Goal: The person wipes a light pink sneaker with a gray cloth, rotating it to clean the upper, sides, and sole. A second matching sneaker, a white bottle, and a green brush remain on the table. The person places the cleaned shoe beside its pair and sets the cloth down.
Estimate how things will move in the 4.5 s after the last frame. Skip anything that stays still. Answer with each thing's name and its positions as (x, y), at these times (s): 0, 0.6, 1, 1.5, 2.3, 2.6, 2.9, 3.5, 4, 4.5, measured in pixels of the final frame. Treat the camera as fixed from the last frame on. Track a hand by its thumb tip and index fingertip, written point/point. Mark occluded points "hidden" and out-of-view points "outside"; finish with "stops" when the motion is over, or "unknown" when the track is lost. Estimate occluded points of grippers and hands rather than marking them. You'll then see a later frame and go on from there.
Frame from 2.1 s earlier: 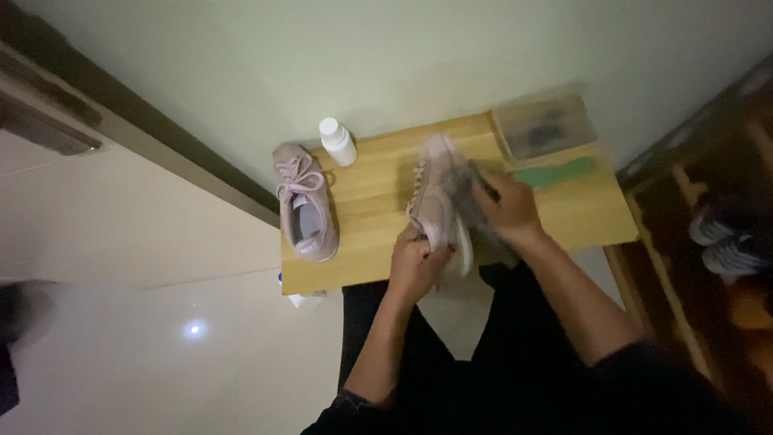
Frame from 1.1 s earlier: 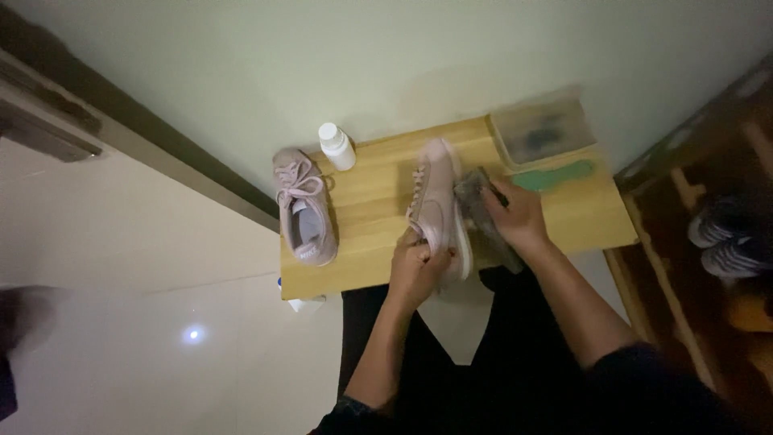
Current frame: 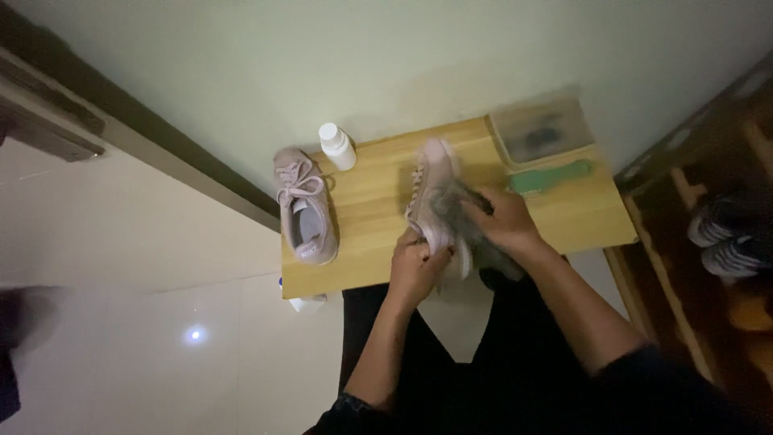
gray cloth: (469, 226) (467, 222) (474, 220) (467, 215) (457, 201) (460, 215) (466, 223) (462, 236) (472, 224) (463, 217)
right hand: (466, 201)/(470, 192) (469, 198)/(471, 194) (474, 192)/(478, 189) (465, 196)/(466, 181) (456, 186)/(463, 175) (454, 191)/(459, 185) (457, 199)/(467, 203) (451, 210)/(463, 201) (471, 197)/(475, 200) (455, 191)/(462, 190)

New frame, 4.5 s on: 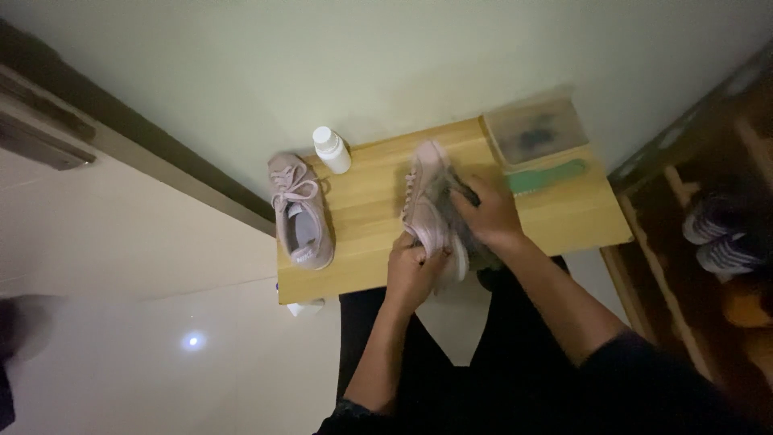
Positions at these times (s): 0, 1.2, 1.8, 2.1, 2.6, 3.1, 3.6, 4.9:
gray cloth: (460, 217) (463, 220) (462, 225) (458, 233) (463, 221) (457, 201) (457, 196) (451, 214)
left hand: (446, 249)/(445, 238) (449, 243)/(448, 251) (447, 250)/(444, 238) (450, 243)/(450, 250) (451, 244)/(440, 263) (449, 248)/(445, 253) (448, 245)/(446, 256) (447, 252)/(444, 241)
right hand: (451, 191)/(458, 190) (462, 193)/(464, 186) (459, 196)/(464, 193) (447, 202)/(457, 194) (459, 193)/(462, 184) (459, 176)/(462, 184) (457, 176)/(463, 179) (444, 197)/(456, 198)

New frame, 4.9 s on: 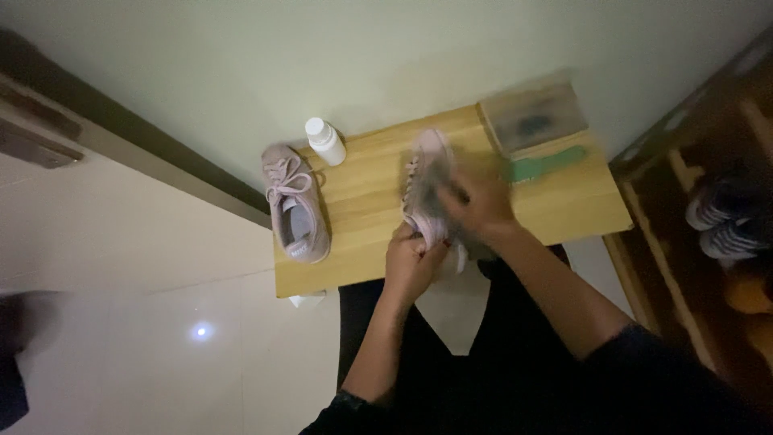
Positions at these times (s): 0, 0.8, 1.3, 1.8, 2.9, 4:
left hand: (443, 244)/(440, 233) (448, 235)/(428, 260) (443, 235)/(427, 254) (448, 242)/(436, 259) (448, 237)/(434, 260) (447, 239)/(432, 263)
right hand: (439, 189)/(452, 189) (450, 184)/(460, 175) (458, 173)/(460, 152) (446, 178)/(453, 173) (453, 189)/(457, 191) (443, 198)/(453, 194)

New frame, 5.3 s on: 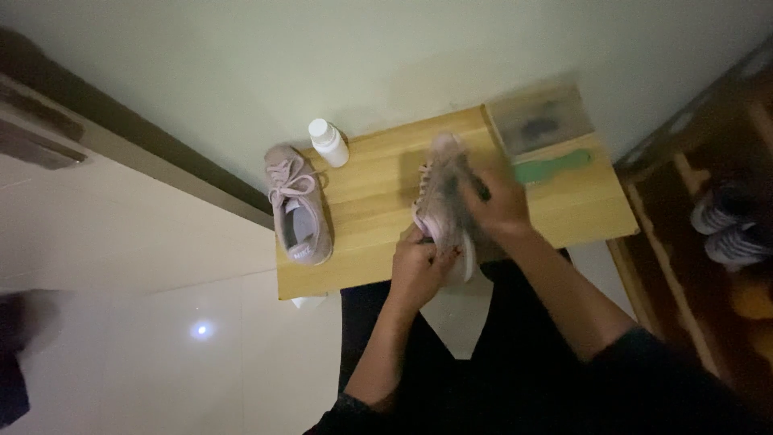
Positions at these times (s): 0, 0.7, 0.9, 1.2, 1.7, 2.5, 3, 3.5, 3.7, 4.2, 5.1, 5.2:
light pink sneaker: (443, 204) (444, 204) (443, 204) (441, 206) (440, 203) (445, 205) (444, 204) (446, 208) (453, 208) (405, 192) (428, 216) (429, 225)
gray cloth: (465, 201) (466, 185) (458, 205) (463, 224) (474, 202) (472, 185) (478, 179) (463, 181) (461, 174) (473, 201) (428, 236) (433, 194)
left hand: (454, 248)/(441, 264) (458, 246)/(441, 267) (455, 242)/(438, 269) (452, 243)/(431, 268) (453, 243)/(433, 268) (455, 244)/(440, 267) (455, 247)/(441, 267) (461, 246)/(440, 262) (459, 250)/(458, 260) (419, 255)/(417, 255) (471, 262)/(456, 256) (470, 256)/(453, 243)
right hand: (459, 176)/(469, 182) (476, 165)/(477, 165) (459, 183)/(461, 180) (459, 194)/(466, 197) (476, 180)/(478, 169) (472, 169)/(478, 165) (478, 156)/(483, 157) (461, 164)/(473, 168) (452, 164)/(464, 165) (456, 169)/(462, 168) (411, 221)/(418, 207) (416, 180)/(421, 168)

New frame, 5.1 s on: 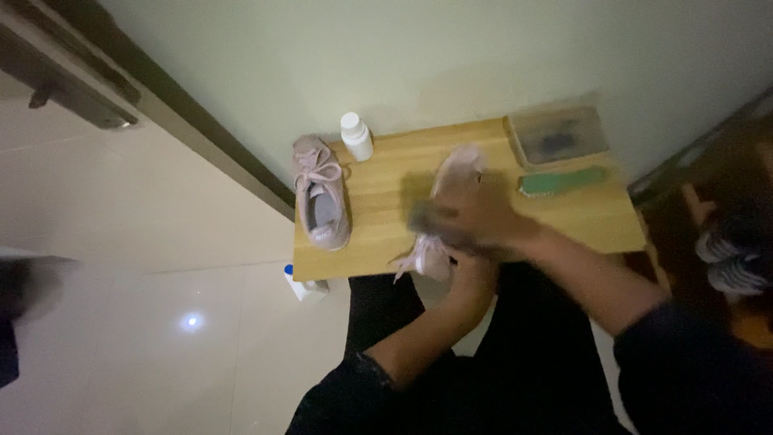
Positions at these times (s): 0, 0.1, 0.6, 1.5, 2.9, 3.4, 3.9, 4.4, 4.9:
light pink sneaker: (444, 214) (446, 222) (442, 218) (455, 212) (458, 209) (462, 205) (459, 206) (454, 210) (439, 211)
gray cloth: (447, 228) (455, 190) (449, 182) (458, 205) (462, 208) (444, 239) (451, 235) (488, 204) (458, 221)
left hand: (482, 261)/(469, 254) (482, 255)/(468, 240) (469, 250)/(464, 237) (475, 278)/(474, 285) (460, 267)/(399, 219) (462, 270)/(418, 227) (457, 268)/(408, 220) (448, 276)/(401, 220) (432, 277)/(395, 215)
right hand: (432, 212)/(439, 201) (441, 175)/(446, 164) (434, 161)/(444, 160) (444, 180)/(453, 180) (446, 192)/(449, 179) (439, 234)/(446, 231) (455, 236)/(461, 223) (481, 188)/(493, 181) (459, 211)/(468, 201)

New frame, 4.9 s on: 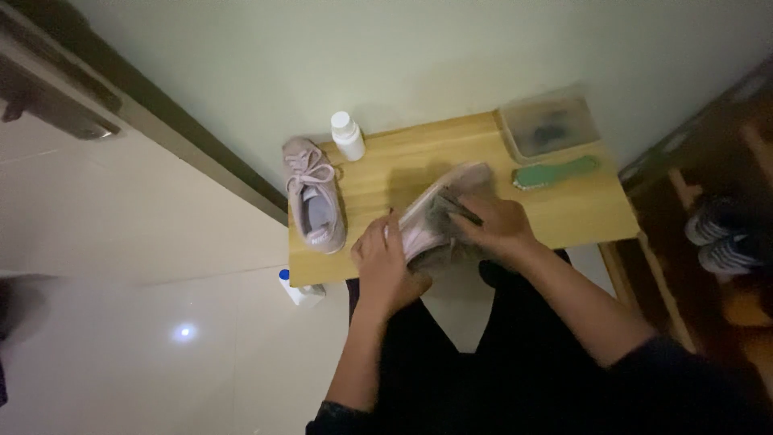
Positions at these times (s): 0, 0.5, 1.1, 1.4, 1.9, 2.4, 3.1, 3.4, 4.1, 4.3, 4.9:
light pink sneaker: (437, 215) (450, 211) (439, 224) (430, 223) (435, 223) (430, 224) (441, 225) (443, 224) (443, 232) stops
gray cloth: (457, 224) (486, 205) (502, 201) (496, 201) (476, 178) (466, 187) (479, 225) (487, 252) (523, 296) (530, 298) (510, 275)
left hand: (433, 281)/(394, 220) (430, 245)/(412, 225) (413, 245)/(401, 220) (398, 241)/(397, 228) (423, 236)/(430, 199) (415, 222)/(419, 198) (436, 232)/(422, 185) (469, 275)/(448, 251) (448, 234)/(460, 231) (444, 226)/(454, 220) (379, 305)/(394, 288)
right hand: (457, 214)/(465, 204) (482, 188)/(488, 186) (503, 177)/(508, 172) (493, 176)/(494, 182) (471, 150)/(477, 157) (459, 160)/(459, 160) (481, 190)/(478, 185) (489, 212)/(484, 211) (514, 260)/(513, 266) (524, 261)/(524, 270) (504, 239)/(502, 229)

